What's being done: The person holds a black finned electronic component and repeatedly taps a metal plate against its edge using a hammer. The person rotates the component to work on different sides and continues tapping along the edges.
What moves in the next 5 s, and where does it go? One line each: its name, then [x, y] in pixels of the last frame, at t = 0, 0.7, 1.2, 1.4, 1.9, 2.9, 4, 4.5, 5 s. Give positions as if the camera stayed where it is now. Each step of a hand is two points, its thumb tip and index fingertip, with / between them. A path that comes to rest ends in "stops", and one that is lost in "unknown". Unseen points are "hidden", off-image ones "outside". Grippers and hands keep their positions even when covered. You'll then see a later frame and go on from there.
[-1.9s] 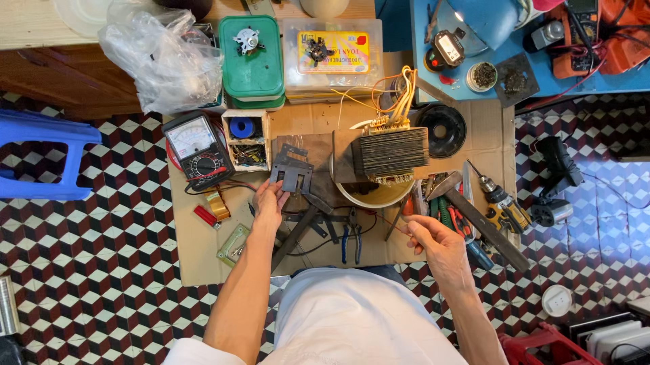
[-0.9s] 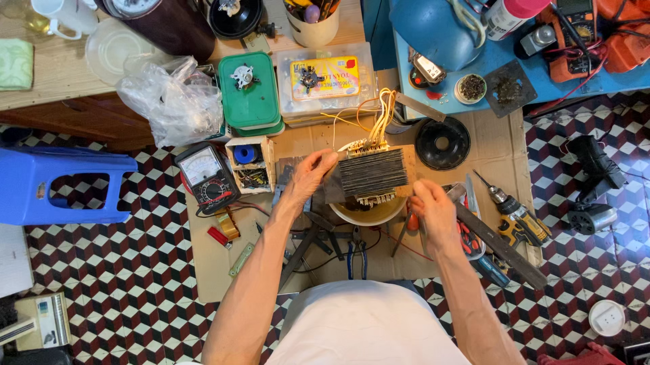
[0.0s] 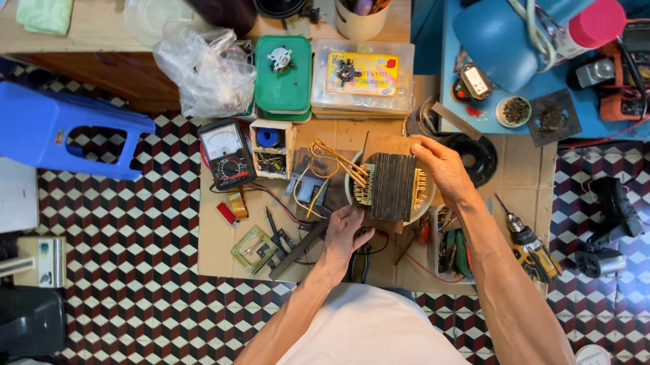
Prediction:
black laminated transformer with yellow wires: [392, 187] [398, 187] [384, 184] [384, 184] [384, 184] [384, 184] [384, 184] [397, 189] [400, 197]
left hand: [357, 212]/[357, 208] [362, 221]/[357, 218] [341, 214]/[332, 201] [386, 151]/[382, 137] [404, 142]/[406, 127] [412, 184]/[395, 146] [367, 202]/[349, 176] [337, 216]/[335, 209] [350, 196]/[359, 172]
right hand: [416, 147]/[410, 138] [404, 146]/[398, 138] [464, 189]/[454, 179] [442, 207]/[445, 193] [417, 213]/[420, 186] [428, 153]/[435, 118] [438, 176]/[456, 139] [394, 187]/[419, 161] [386, 175]/[407, 154]

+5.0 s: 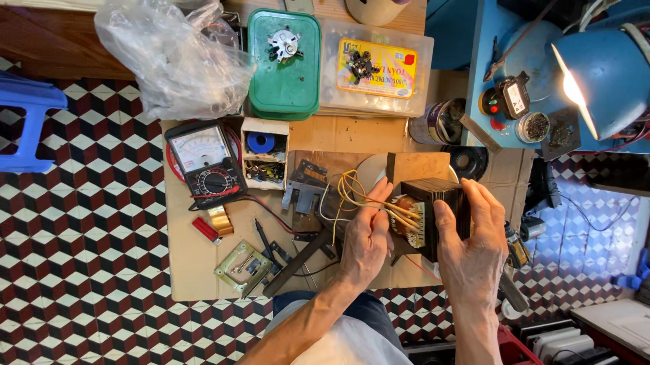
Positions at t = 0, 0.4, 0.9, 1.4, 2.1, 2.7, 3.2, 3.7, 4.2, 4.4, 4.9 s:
black laminated transformer with yellow wires: [435, 215] [432, 208] [439, 210] [438, 210] [409, 200] [423, 199] [426, 211] [423, 202] [416, 194] [418, 191] [425, 186]
left hand: [380, 216]/[386, 185] [384, 212]/[389, 169] [379, 207]/[388, 171] [358, 243]/[363, 222] [382, 240]/[427, 247] [395, 231]/[431, 229] [399, 269]/[392, 213] [398, 251]/[403, 194] [400, 232]/[403, 187] [398, 232]/[397, 186] [285, 204]/[263, 197]
right hand: [441, 205]/[467, 180] [440, 201]/[464, 178] [454, 255]/[486, 231] [423, 260]/[475, 233] [398, 178]/[438, 176] [404, 180]/[425, 166] [490, 263]/[490, 191] [456, 241]/[470, 191] [450, 225]/[463, 179] [446, 224]/[459, 178] [485, 272]/[520, 248]

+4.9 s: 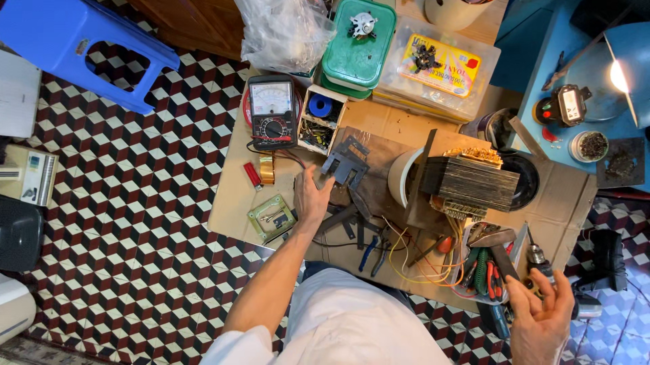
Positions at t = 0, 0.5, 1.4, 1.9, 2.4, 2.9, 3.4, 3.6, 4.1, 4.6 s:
black laminated transformer with yellow wires: [471, 184] [471, 184] [453, 205] [453, 220] [450, 226] [448, 225] [449, 228] [450, 226] [451, 227] [450, 231]
E-shaped metal plate: [343, 167] [342, 173] [570, 196] [531, 172] [509, 175] [498, 175] [497, 186] [494, 187] [493, 182] [492, 189]
left hand: [331, 179]/[313, 168] [322, 176]/[322, 176] [480, 215]/[474, 154] [476, 250]/[478, 166] [472, 240]/[476, 173] [470, 241]/[476, 176] [468, 242]/[471, 179] [468, 241]/[472, 179] [468, 243]/[468, 183] [468, 243]/[461, 189]
right hand: [515, 286]/[559, 272] [496, 292]/[502, 275] [596, 225]/[597, 205] [559, 197]/[555, 177] [538, 200]/[532, 181] [529, 195]/[522, 179] [527, 205]/[522, 188] [524, 205]/[518, 188] [521, 201]/[515, 182] [525, 209]/[518, 187]

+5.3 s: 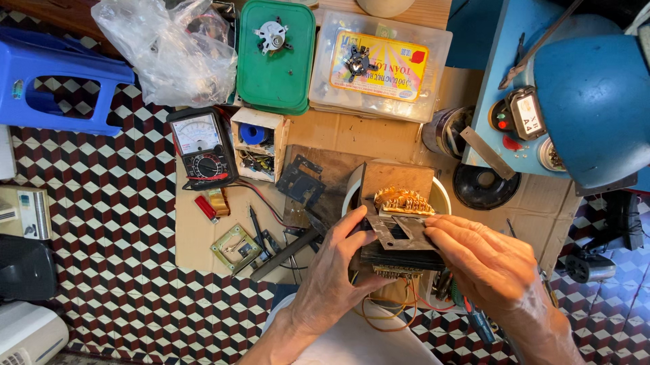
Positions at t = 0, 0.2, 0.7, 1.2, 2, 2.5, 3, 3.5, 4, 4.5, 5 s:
E-shaped metal plate: [403, 232] [404, 231] [404, 231] [405, 233] [402, 234] [398, 232] [398, 228] [409, 232] [407, 220] [405, 216] [406, 213]
left hand: [390, 283]/[368, 231] [390, 283]/[367, 230] [389, 284]/[360, 220] [390, 288]/[366, 220] [392, 288]/[363, 224] [388, 288]/[362, 222] [377, 260]/[361, 206] [379, 238]/[367, 209] [375, 225]/[369, 204] [375, 218]/[367, 201] [374, 217]/[365, 206]
right hand: [440, 250]/[434, 227] [445, 251]/[435, 223] [441, 248]/[435, 224] [433, 251]/[430, 226] [424, 251]/[424, 227] [425, 258]/[420, 229] [419, 249]/[424, 223] [459, 245]/[457, 236] [450, 232]/[453, 220] [447, 219]/[450, 211] [448, 211]/[454, 204]

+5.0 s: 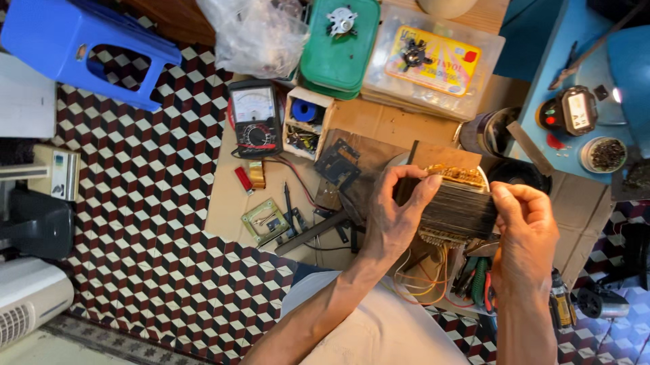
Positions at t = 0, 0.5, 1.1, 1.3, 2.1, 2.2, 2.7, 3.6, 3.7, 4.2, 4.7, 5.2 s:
black laminated transformer with yellow wires: [453, 208] [453, 208] [453, 208] [453, 208] [438, 198] [423, 200] [416, 201] [445, 214] [447, 215] [454, 214] [448, 215] [448, 215]
brown wooden board: [442, 157] [442, 157] [442, 157] [430, 143] [420, 148] [386, 161] [370, 184] [453, 159] [457, 159] [455, 158] [450, 164] [450, 164]
left hand: [435, 182]/[422, 178] [316, 170]/[306, 166] [357, 175]/[360, 167] [409, 128]/[411, 118] [413, 141]/[411, 133] [381, 152]/[388, 150] [356, 187]/[353, 171] [377, 175]/[381, 161] [380, 179]/[385, 164] [347, 174]/[343, 162] [328, 151]/[320, 150] [313, 162]/[316, 158]
right hand: [500, 191]/[505, 186] [535, 233]/[539, 219] [475, 276]/[491, 262] [464, 282]/[442, 275] [459, 227]/[461, 214] [461, 211]/[462, 198] [469, 179]/[462, 168] [486, 173]/[474, 164] [485, 171]/[471, 163] [496, 194]/[492, 178] [458, 285]/[454, 277] [408, 276]/[401, 269]

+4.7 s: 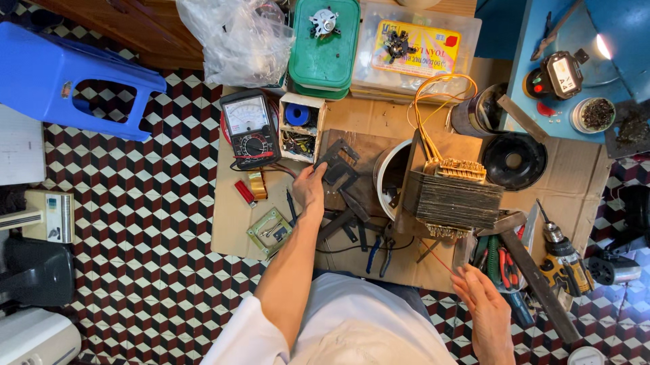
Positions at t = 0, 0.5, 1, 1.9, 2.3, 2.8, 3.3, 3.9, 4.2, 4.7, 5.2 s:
black laminated transformer with yellow wires: [457, 201] [457, 201] [457, 201] [457, 201] [457, 201] [457, 214] [452, 214] [455, 219] [453, 219] [458, 216] [453, 222]
E-shaped metal plate: [338, 167] [333, 178] [316, 271] [377, 264] [617, 243] [597, 154] [571, 132] [551, 148] [549, 154] [569, 153] [558, 144]
stack of dark metal plates: [340, 163] [337, 172] [318, 261] [348, 185] [360, 172] stops
left hand: [324, 165]/[315, 166] [314, 174]/[315, 171] [312, 230]/[324, 230] [333, 179]/[337, 175] [385, 211]/[366, 167] [448, 251]/[449, 180] [444, 251]/[451, 182] [438, 250]/[438, 184] [438, 248]/[446, 186] [451, 243]/[456, 184] [444, 248]/[447, 192]
right hand: [473, 276]/[466, 269] [424, 272]/[415, 267] [353, 246]/[342, 241] [424, 257]/[412, 254] [601, 279]/[610, 276] [568, 213]/[566, 195] [532, 203]/[529, 186] [521, 207]/[520, 193] [523, 209]/[518, 195] [532, 207]/[527, 194] [518, 208]/[513, 192]

